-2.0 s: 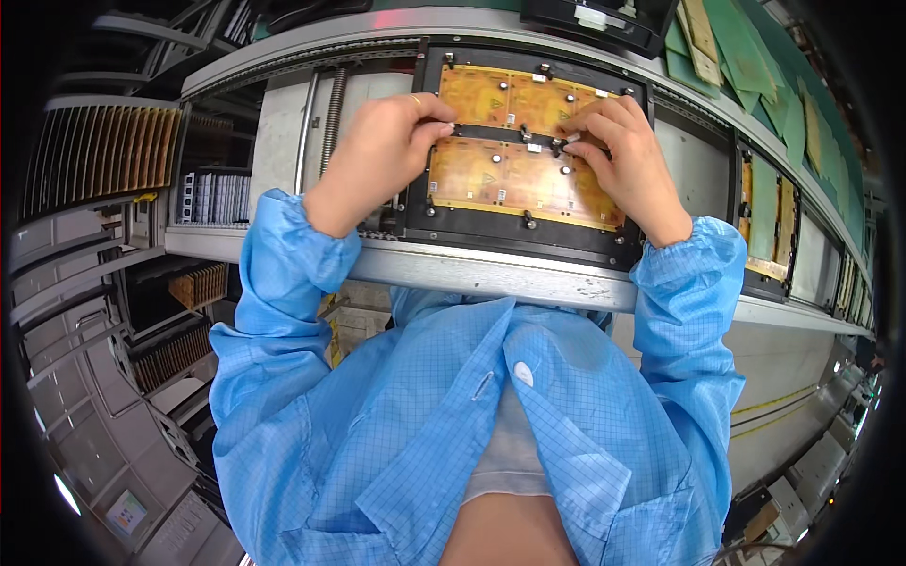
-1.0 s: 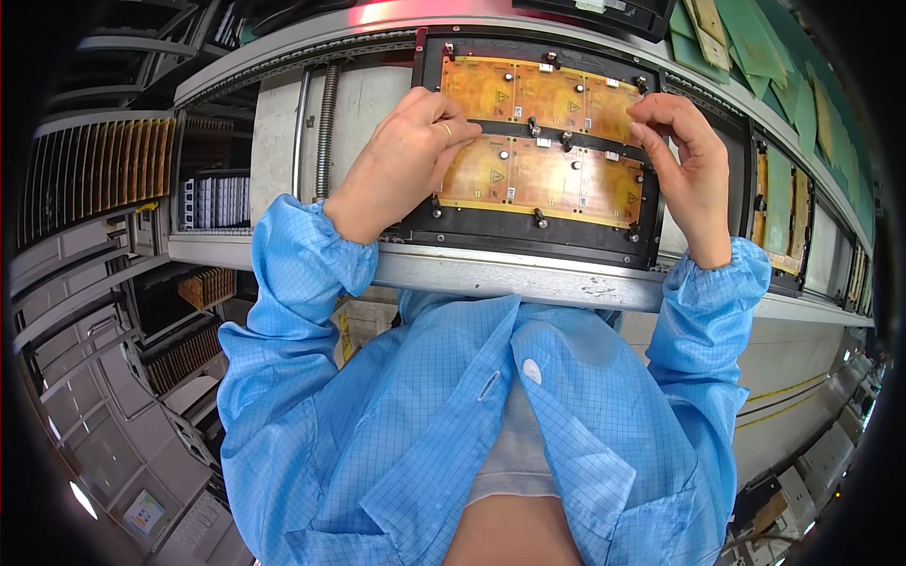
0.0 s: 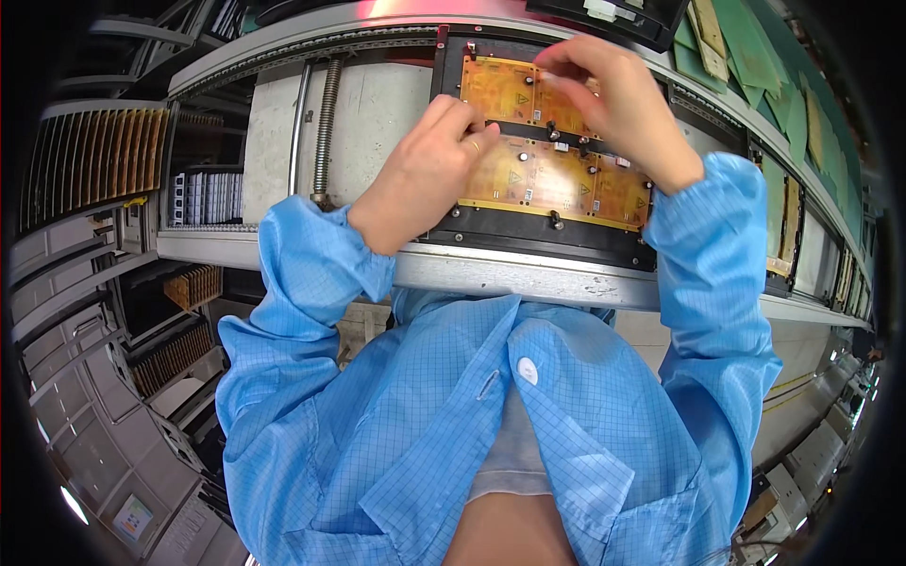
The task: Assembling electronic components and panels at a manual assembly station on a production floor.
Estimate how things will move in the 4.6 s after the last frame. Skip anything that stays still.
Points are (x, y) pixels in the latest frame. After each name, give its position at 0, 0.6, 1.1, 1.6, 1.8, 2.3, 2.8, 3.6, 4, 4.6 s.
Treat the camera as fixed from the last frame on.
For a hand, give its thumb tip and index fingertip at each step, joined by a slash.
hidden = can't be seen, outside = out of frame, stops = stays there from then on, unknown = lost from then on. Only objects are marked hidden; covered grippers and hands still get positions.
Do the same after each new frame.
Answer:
black carrier tray with amber circuit boards: (555, 140) (555, 140) (555, 140) (577, 153) stops
tan rectangular weight bar: (711, 25) (711, 25) (711, 25) (708, 22) (706, 73) (637, 140) stops
pale cream rectangular weight bar: (709, 61) (709, 61) (709, 61) (709, 61) (709, 61) (709, 61) (643, 1) (565, 124) (750, 197) (750, 197)
left hand: (476, 157)/(490, 133) (507, 149)/(510, 145) (484, 142)/(503, 121) (435, 169)/(454, 137) (436, 178)/(463, 141) (413, 183)/(442, 127) (419, 185)/(447, 163) (419, 211)/(460, 185) (417, 216)/(467, 175) (563, 222)/(582, 194)
right hand: (559, 78)/(547, 61) (521, 66)/(510, 56) (622, 55)/(618, 43) (711, 47)/(725, 50) (702, 111)/(717, 96) (615, 193)/(636, 178) (637, 34)/(665, 26) (531, 176)/(556, 147) (512, 205)/(529, 174) (574, 209)/(590, 186)

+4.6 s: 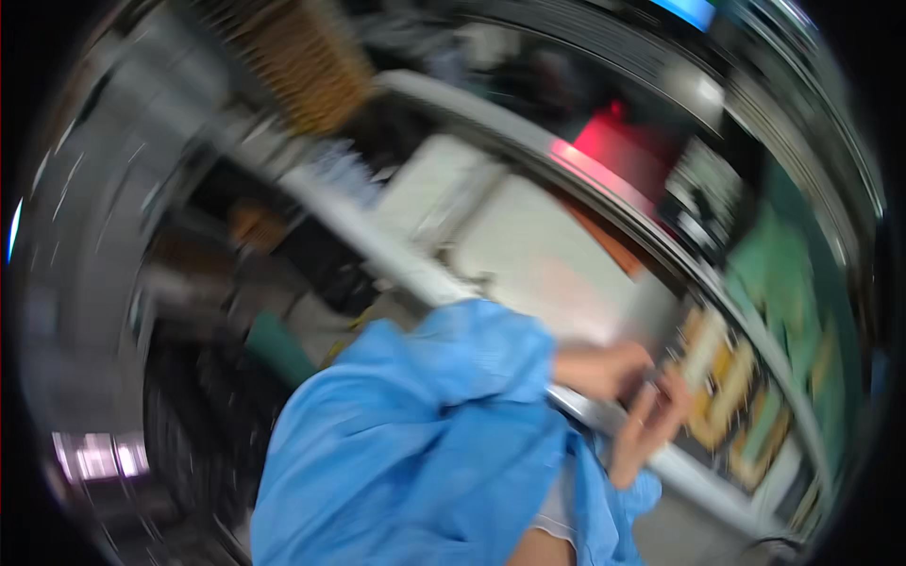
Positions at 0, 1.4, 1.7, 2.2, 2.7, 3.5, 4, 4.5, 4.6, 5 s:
black carrier tray with clamps: hidden (192, 433) (186, 462) (420, 225) (661, 238) (662, 303) (605, 313) (613, 299) (626, 297) (639, 303)
left hand: (623, 395)/(645, 381) (212, 510)/(233, 522) (208, 547)/(208, 562) (304, 384)/(242, 323) (675, 231)/(730, 157) (721, 291)/(729, 260) (660, 306)/(673, 259) (551, 257)/(566, 217) (553, 252)/(579, 203) (580, 272)/(610, 220)
right hand: (647, 389)/(664, 378) (668, 372)/(685, 348) (666, 351)/(674, 324) (665, 411)/(699, 347) (740, 405)/(794, 376) (711, 358)/(734, 336) (669, 362)/(682, 349) (688, 361)/(708, 341) (699, 365)/(720, 347) (703, 368)/(719, 354)

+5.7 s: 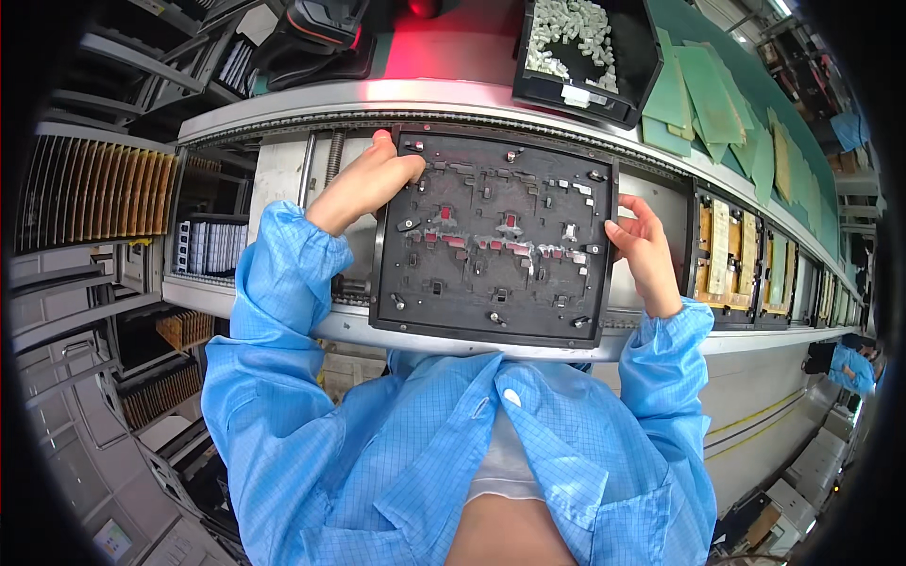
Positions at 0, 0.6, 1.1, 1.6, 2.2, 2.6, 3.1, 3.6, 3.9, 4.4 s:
black carrier tray with clamps: (495, 238) (493, 214) (496, 234) (613, 250) stops
amber circuit board strip: hidden hidden hidden hidden hidden hidden (567, 159) (536, 58) (597, 166) (638, 207)
amber circuit board strip: hidden hidden hidden hidden hidden (287, 316) (476, 155) (471, 77) (495, 173) (562, 272)
left hand: (416, 167)/(396, 165) (327, 134)/(313, 108) unknown
right hand: (606, 221)/(607, 201) (607, 187)/(593, 184) (640, 180)/(597, 182) (660, 179)/(623, 173) (691, 179)/(661, 169) (746, 268)/(609, 237) (573, 174)/(552, 131) (545, 62)/(526, 48) (608, 197)/(582, 131) (582, 282)/(599, 206)

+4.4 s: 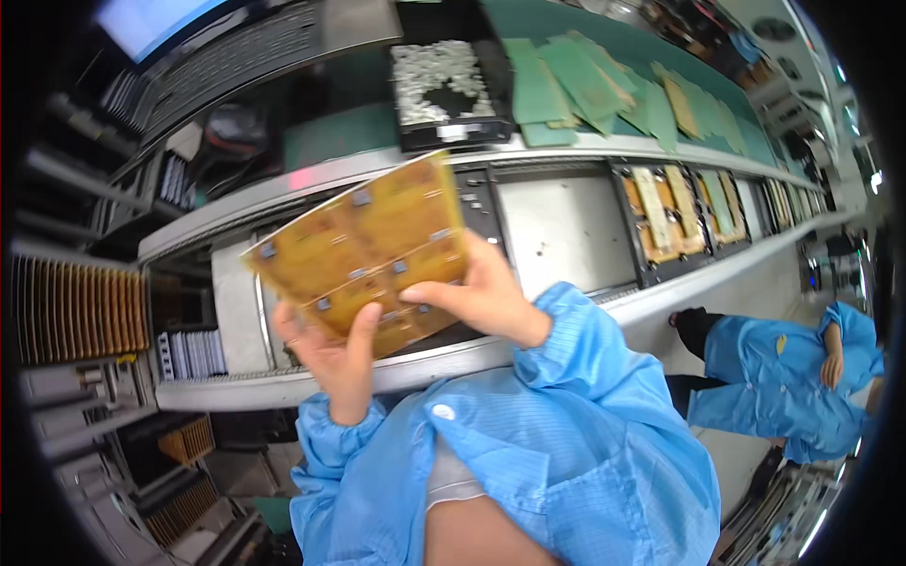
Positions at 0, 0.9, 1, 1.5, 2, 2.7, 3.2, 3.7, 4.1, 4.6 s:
amber circuit board strip: (354, 226) (272, 275) (292, 229) (409, 207) (427, 218) stops
amber circuit board strip: (389, 294) (323, 234) (358, 200) (631, 222) (616, 228) (607, 222) (480, 229) (466, 268) (447, 284) (446, 284)
left hand: (374, 306)/(295, 280) (303, 250)/(263, 240) (318, 239)/(270, 225) (420, 208)/(418, 179) (441, 222)/(442, 193) (419, 274)/(428, 219) (409, 267)/(410, 250) (391, 274)/(400, 250) (381, 288)/(392, 264) (423, 336)/(419, 283)
right hand: (407, 297)/(404, 231) (354, 251)/(358, 222) (394, 238)/(398, 215) (626, 220)/(633, 204) (607, 228)/(615, 216) (588, 224)/(600, 211) (526, 255)/(532, 197) (528, 248)/(526, 229) (509, 259)/(506, 244) (518, 295)/(502, 280)

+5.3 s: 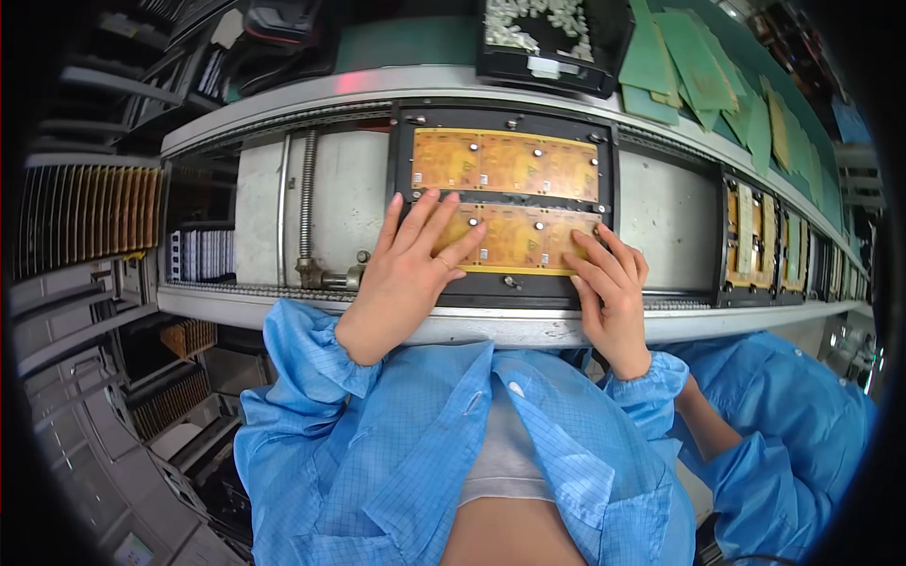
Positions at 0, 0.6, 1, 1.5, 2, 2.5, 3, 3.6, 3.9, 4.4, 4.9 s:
left hand: (454, 272)/(486, 228) (409, 203)/(426, 184) (446, 251)/(462, 200) (453, 270)/(476, 213) (453, 265)/(472, 213) (483, 270)/(499, 225) (515, 241)/(531, 206) (516, 241)/(538, 202) (514, 233)/(537, 185) (410, 133)/(396, 118) (398, 116)/(388, 108)
right hand: (584, 278)/(573, 259) (581, 276)/(570, 261) (576, 277)/(566, 260) (597, 260)/(592, 242) (621, 261)/(616, 237) (613, 239)/(611, 214) (575, 212)/(580, 198) (584, 143)/(599, 138) (574, 132)/(590, 135) (518, 135)/(544, 120) (480, 127)/(484, 125)

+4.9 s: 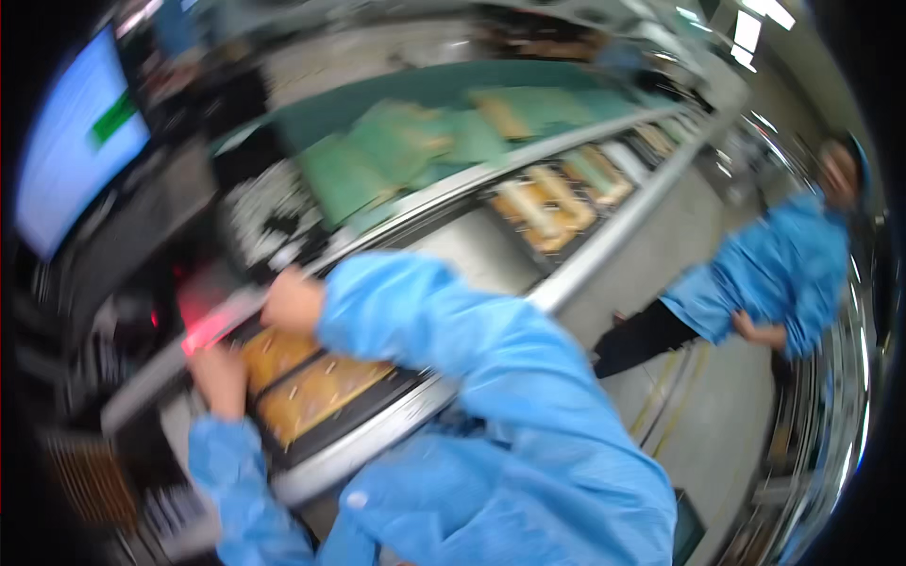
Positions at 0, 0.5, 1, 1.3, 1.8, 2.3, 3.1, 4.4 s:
left hand: (232, 345)/(224, 343) (255, 396)/(242, 386) (262, 389)/(252, 382) (277, 394)/(261, 393) (269, 371)/(263, 377) (306, 423)/(298, 417) (299, 436)/(303, 423) (386, 424)/(358, 388)
right hand: (284, 319)/(287, 316) (306, 363)/(303, 332) (356, 375)/(323, 336) (349, 390)/(308, 348) (326, 389)/(286, 349) (354, 341)/(328, 320) (389, 389)/(380, 388) (430, 350)/(418, 350)

